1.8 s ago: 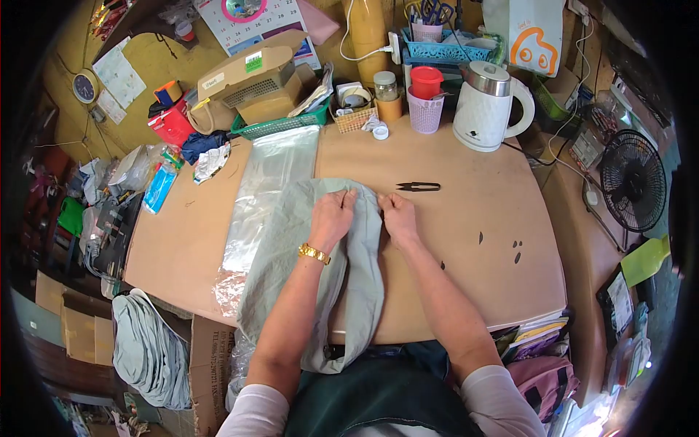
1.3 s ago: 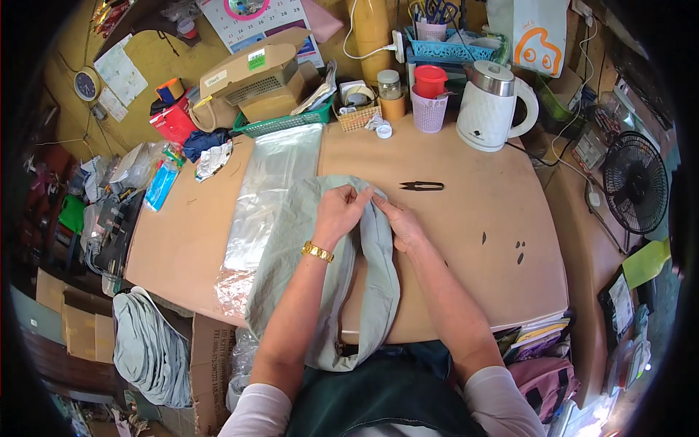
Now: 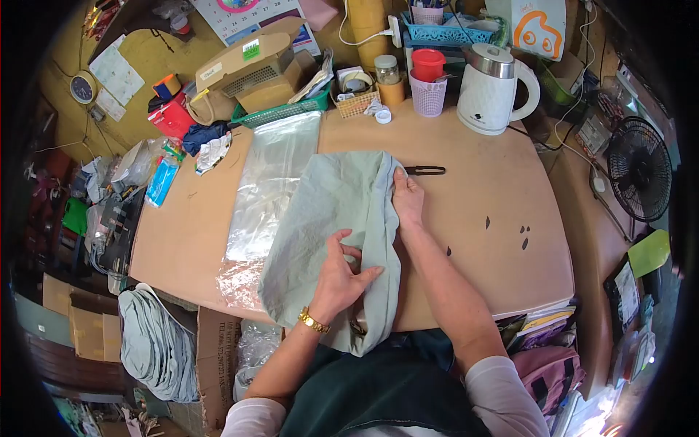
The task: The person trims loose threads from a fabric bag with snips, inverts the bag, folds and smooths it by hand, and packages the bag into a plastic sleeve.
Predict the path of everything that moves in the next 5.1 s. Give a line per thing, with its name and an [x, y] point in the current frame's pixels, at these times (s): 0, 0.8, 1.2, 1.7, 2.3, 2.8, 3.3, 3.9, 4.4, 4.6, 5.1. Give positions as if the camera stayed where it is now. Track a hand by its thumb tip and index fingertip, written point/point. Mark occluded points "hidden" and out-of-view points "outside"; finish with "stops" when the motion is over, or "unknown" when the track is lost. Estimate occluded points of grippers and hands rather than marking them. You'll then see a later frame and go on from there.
pale green fabric shoulder bag: [325, 243] [316, 240] [317, 241] [312, 234] [287, 227] [291, 236] [292, 234] [290, 236] [296, 232] stops
black thread snips: [424, 170] [424, 170] [407, 163] stops
left hand: [376, 264]/[349, 235] [360, 173]/[352, 187] [375, 186]/[373, 205] [360, 181]/[361, 202] [347, 184]/[331, 205] [364, 207]/[347, 217] [357, 192]/[350, 193] [351, 184]/[342, 186] [363, 201]/[351, 212] [356, 192]/[355, 204] [365, 241]/[347, 240]
right hand: [397, 167]/[387, 178] [398, 169]/[400, 179] [392, 164]/[405, 179] [387, 180]/[386, 195] [360, 198]/[364, 212] [371, 184]/[367, 190] [369, 183]/[366, 186] [362, 192]/[359, 193] [374, 181]/[370, 186] [364, 190]/[362, 200] [374, 185]/[368, 187]

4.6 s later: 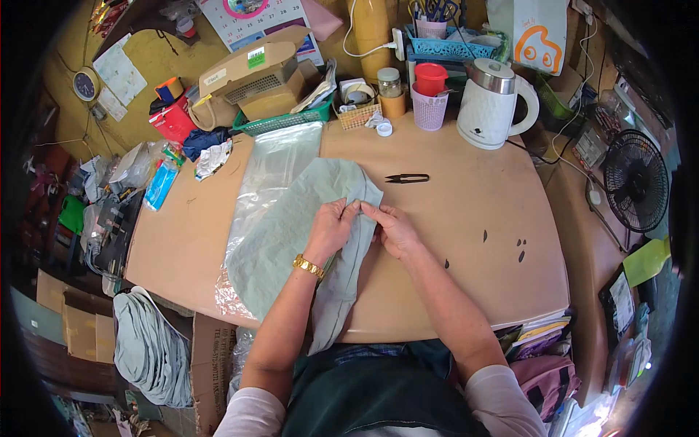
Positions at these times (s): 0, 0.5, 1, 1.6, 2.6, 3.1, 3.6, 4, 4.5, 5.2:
pale green fabric shoulder bag: [297, 243] [300, 240] [307, 235] [303, 228] [298, 237] [304, 235] [307, 226] [305, 221] [316, 208] [320, 199]
left hand: [357, 205]/[356, 216] [365, 253]/[347, 251] [361, 268]/[342, 275] [340, 231]/[330, 243] [360, 210]/[347, 215] [358, 192]/[360, 189] [346, 238]/[330, 249] [341, 217]/[327, 228] [336, 244]/[331, 244] [336, 215]/[332, 216]
right hand: [365, 202]/[363, 212] [375, 198]/[369, 200] [372, 198]/[374, 197] [351, 232]/[348, 224] [370, 202]/[369, 202] [377, 192]/[371, 204] [358, 218]/[356, 224] [351, 235]/[346, 232] [368, 200]/[364, 204] [354, 227]/[350, 221]

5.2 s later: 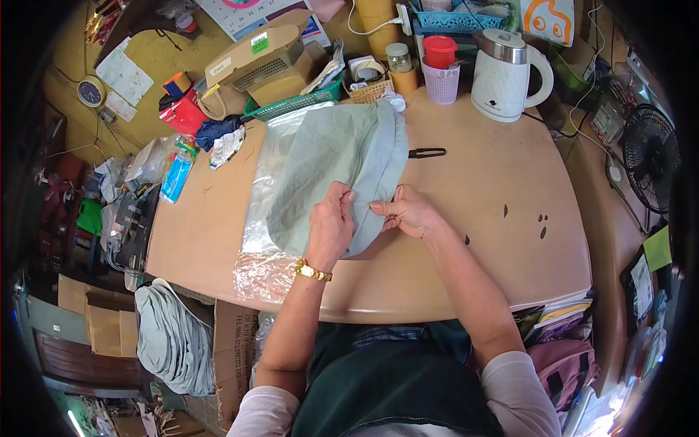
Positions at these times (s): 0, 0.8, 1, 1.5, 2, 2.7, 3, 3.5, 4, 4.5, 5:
pale green fabric shoulder bag: [333, 177] [336, 165] [340, 168] [323, 179] [335, 189] [333, 197] [339, 201] [369, 247] [376, 263] [392, 257] [401, 247]
left hand: [350, 192]/[346, 193] [332, 186]/[331, 187] [316, 224]/[313, 223] [366, 204]/[352, 206] [362, 199]/[354, 210] [369, 213]/[360, 228] [354, 208]/[359, 221] [385, 287]/[376, 252] [330, 330]/[340, 306] [318, 304]/[312, 300] [323, 296]/[325, 286]
right hand: [369, 203]/[366, 197] [368, 198]/[365, 189] [379, 191]/[374, 184] [374, 197]/[367, 194] [377, 215]/[373, 188] [375, 218]/[371, 196] [406, 205]/[403, 190] [437, 133]/[435, 120] [486, 259]/[479, 250] [499, 293]/[506, 287] [495, 288]/[497, 288]

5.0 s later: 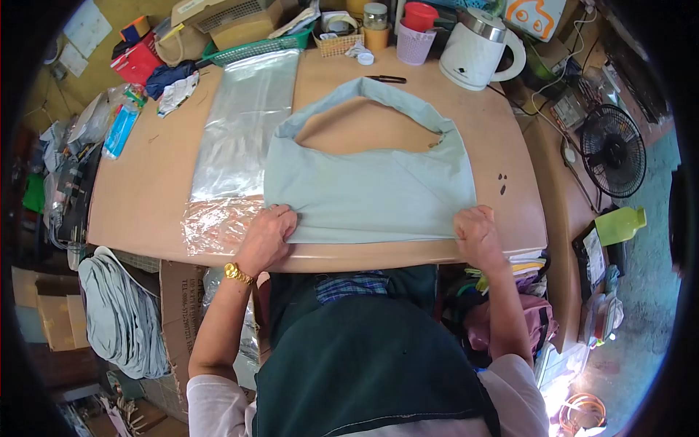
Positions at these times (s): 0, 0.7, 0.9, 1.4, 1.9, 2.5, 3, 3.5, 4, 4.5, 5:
pale green fabric shoulder bag: [369, 188] [368, 188] [367, 201] [364, 194] [365, 195] [362, 191] [369, 189] [380, 184] [389, 191] [379, 194] [374, 196]
left hand: [283, 244]/[286, 231] [346, 225]/[323, 185] [335, 244]/[311, 202] [253, 142]/[284, 136] [286, 149]/[300, 142] [379, 241]/[379, 200] [444, 145]/[429, 137] [445, 181]/[453, 164] [456, 217]/[468, 177] [448, 220]/[452, 199] [446, 293]/[475, 258]

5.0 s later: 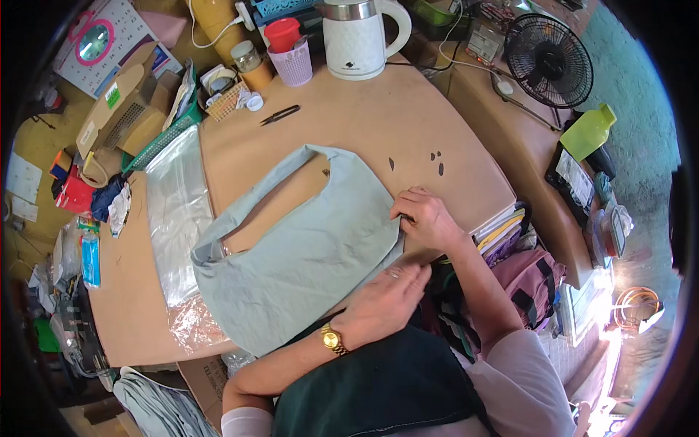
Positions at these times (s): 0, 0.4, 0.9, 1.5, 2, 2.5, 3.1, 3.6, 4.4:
pale green fabric shoulder bag: [300, 251] [296, 254] [296, 256] [296, 249] [297, 254] [289, 260] [273, 259] [297, 250] [270, 271]
left hand: [414, 309]/[428, 265] [404, 304]/[407, 248] [400, 306]/[414, 263] [365, 242]/[359, 207] [373, 199]/[363, 163] [263, 324]/[229, 302] [261, 293]/[232, 275] [236, 310]/[247, 300] [299, 314]/[272, 287]
right hand: [406, 218]/[399, 215] [399, 213]/[395, 212] [404, 220]/[399, 214] [358, 264]/[365, 215] [359, 276]/[366, 227] [296, 322]/[277, 297] [254, 293]/[260, 289] [290, 291]/[264, 251] [252, 303]/[228, 272]

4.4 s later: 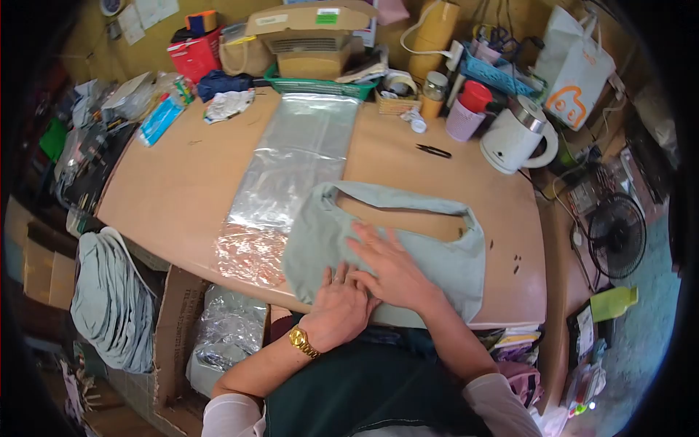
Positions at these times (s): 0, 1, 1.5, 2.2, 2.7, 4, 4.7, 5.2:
small crumpled white cloth: [412, 115] [412, 115] [406, 107] [400, 121] [417, 125] [403, 234] [412, 228] [414, 229]
small white plastic cap: [418, 126] [418, 126] [418, 126] [418, 126] [410, 120] [408, 135] stops
left hand: [375, 310]/[362, 275] [212, 298]/[196, 243] [262, 247]/[209, 177] [396, 281]/[395, 243] [393, 304]/[397, 267] [401, 294]/[401, 257] [394, 275]/[397, 240] [407, 240]/[403, 237]
right hand: [355, 277]/[352, 239] [421, 126]/[419, 119] [408, 112]/[413, 110] [401, 116]/[400, 116] [416, 120]/[417, 118] [411, 253]/[407, 247] [414, 240]/[415, 237] [417, 238]/[417, 234]

